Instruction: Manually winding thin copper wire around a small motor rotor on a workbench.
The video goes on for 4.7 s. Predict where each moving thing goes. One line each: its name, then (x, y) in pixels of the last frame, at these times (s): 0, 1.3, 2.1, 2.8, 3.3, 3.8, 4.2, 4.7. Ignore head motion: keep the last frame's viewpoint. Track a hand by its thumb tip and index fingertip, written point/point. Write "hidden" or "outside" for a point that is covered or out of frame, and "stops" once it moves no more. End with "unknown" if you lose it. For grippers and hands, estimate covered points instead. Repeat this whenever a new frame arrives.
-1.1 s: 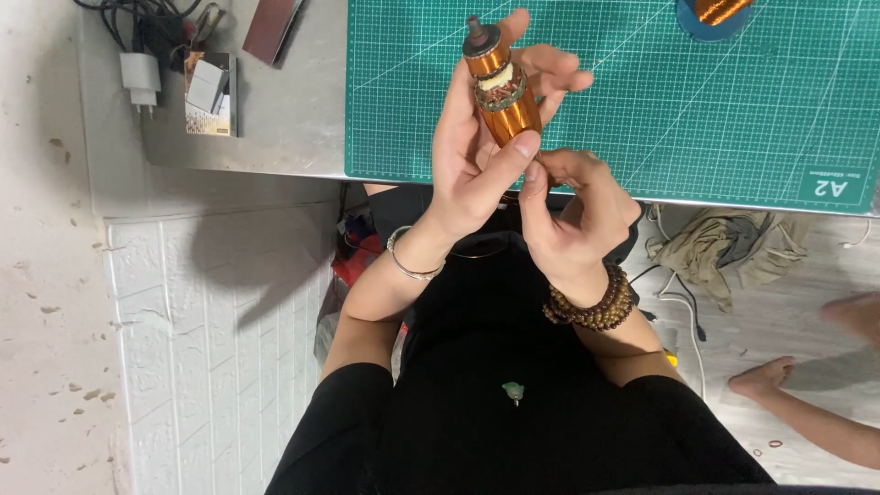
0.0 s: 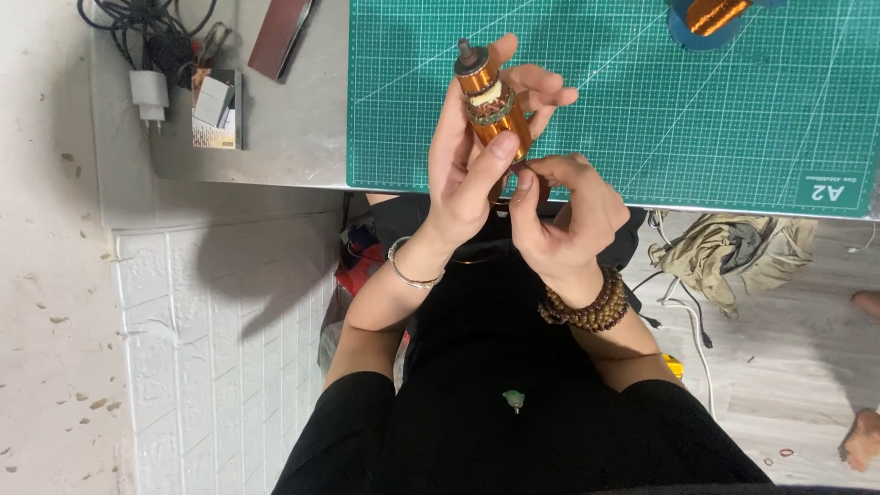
left hand: (509, 133)/(511, 48) (479, 132)/(507, 55) (472, 128)/(498, 54) (497, 137)/(507, 54) (487, 136)/(503, 56) (469, 136)/(501, 61) stops

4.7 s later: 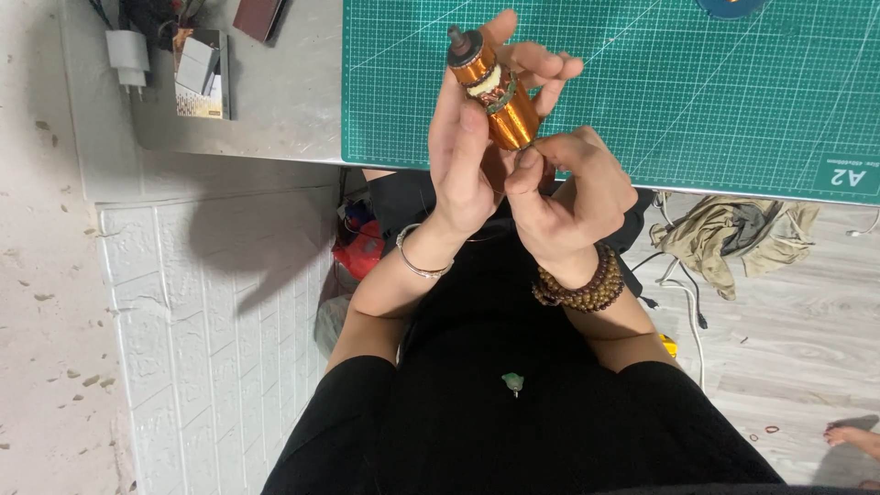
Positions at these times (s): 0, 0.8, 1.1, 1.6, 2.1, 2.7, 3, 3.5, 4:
copper-wound motor rotor: (495, 92) (495, 95) (490, 82) (489, 79) (491, 78) (488, 76) (488, 73) (520, 80) (566, 65)
left hand: (469, 110)/(509, 25) (471, 112)/(507, 28) (465, 103)/(501, 20) (466, 96)/(498, 17) (474, 97)/(496, 19) (492, 102)/(481, 39) (497, 96)/(476, 50) (531, 100)/(530, 49) (562, 151)/(548, 31)
right hand: (533, 147)/(539, 153) (532, 149)/(540, 154) (535, 152)/(540, 151) (532, 150)/(537, 149) (524, 146)/(542, 124) (496, 186)/(493, 179) (497, 179)/(500, 175) (545, 133)/(551, 84) (554, 112)/(557, 87)

